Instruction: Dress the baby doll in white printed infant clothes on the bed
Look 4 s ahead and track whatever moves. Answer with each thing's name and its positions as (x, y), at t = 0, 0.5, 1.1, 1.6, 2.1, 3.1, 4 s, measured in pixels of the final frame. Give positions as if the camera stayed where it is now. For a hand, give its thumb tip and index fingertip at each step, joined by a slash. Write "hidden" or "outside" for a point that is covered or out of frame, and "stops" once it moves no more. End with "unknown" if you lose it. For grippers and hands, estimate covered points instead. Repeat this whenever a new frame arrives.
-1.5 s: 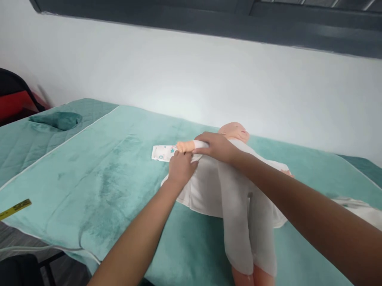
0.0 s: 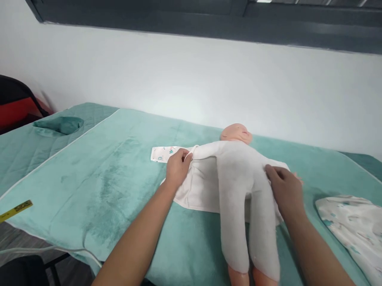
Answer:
baby doll with white cloth body: (245, 181) (238, 177) (221, 182) stops
white printed baby shirt: (213, 181) (208, 179) (223, 183) (227, 184) (225, 183) (227, 180) (229, 181)
left hand: (190, 155)/(190, 158) (193, 158)/(193, 160) (196, 149)/(199, 151) (202, 163)/(202, 168) (201, 177)/(199, 178) (210, 163)/(201, 154) (213, 156)/(208, 151)
right hand: (267, 164)/(264, 169) (251, 163)/(247, 165) (236, 175)/(232, 167) (238, 173)/(234, 169) (240, 173)/(236, 171) stops

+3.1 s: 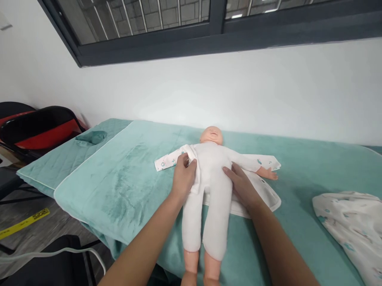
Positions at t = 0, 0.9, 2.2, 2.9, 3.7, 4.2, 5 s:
baby doll with white cloth body: (208, 176) (208, 177) (208, 176) (207, 176) (206, 178) (201, 176) (193, 177)
white printed baby shirt: (216, 176) (218, 177) (217, 175) (217, 174) (218, 175) (223, 178) (224, 177)
left hand: (196, 160)/(191, 153) (200, 154)/(197, 151) (205, 144)/(206, 140) (211, 143)/(207, 141) (234, 154)/(239, 150) (236, 155)/(242, 150) (220, 158)/(224, 158)
right hand: (224, 167)/(222, 166) (224, 169)/(221, 166) (223, 170)/(220, 167) (223, 170)/(220, 167) (223, 171)/(218, 162) (237, 168)/(231, 162) (273, 162)/(276, 173)

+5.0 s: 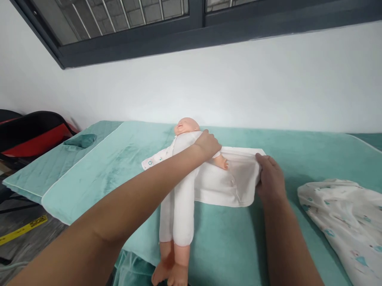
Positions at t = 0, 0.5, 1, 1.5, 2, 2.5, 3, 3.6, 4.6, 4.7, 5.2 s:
baby doll with white cloth body: (183, 175) (192, 177) stops
white printed baby shirt: (212, 173) (212, 171) (196, 167) (195, 169) (196, 170) (198, 168) (196, 167) (198, 167) (197, 166) (201, 165) (196, 166)
left hand: (208, 154)/(212, 154) (225, 156)/(228, 147) (195, 140)/(202, 141) (200, 147)/(204, 139) (202, 151)/(205, 148) (188, 151)/(194, 145) (160, 172)/(166, 166) (144, 163)/(148, 160) (138, 162)/(139, 158) (135, 164)/(137, 160) (140, 159)/(140, 157)
right hand: (256, 155)/(260, 166) (239, 165)/(238, 160) (216, 192)/(206, 172) (221, 168)/(216, 165) (227, 163)/(226, 170) (225, 165)/(224, 164) (228, 166)/(227, 167) (230, 165)/(230, 163) (235, 168)/(234, 164) (235, 169)/(234, 165) (234, 171)/(233, 168)

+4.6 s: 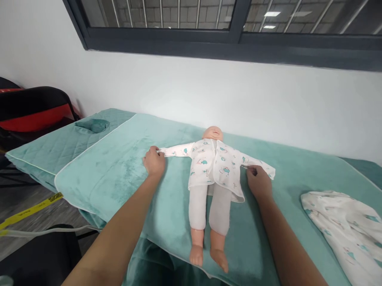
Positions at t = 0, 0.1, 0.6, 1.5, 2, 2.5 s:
white printed baby pants: (346, 228) (346, 228) (346, 228) (346, 228) (346, 228) (355, 220)
right hand: (249, 172)/(248, 168) (249, 172)/(247, 169) (249, 174)/(246, 172) (249, 174)/(246, 172) (253, 179)/(251, 174) (332, 224)/(338, 208)

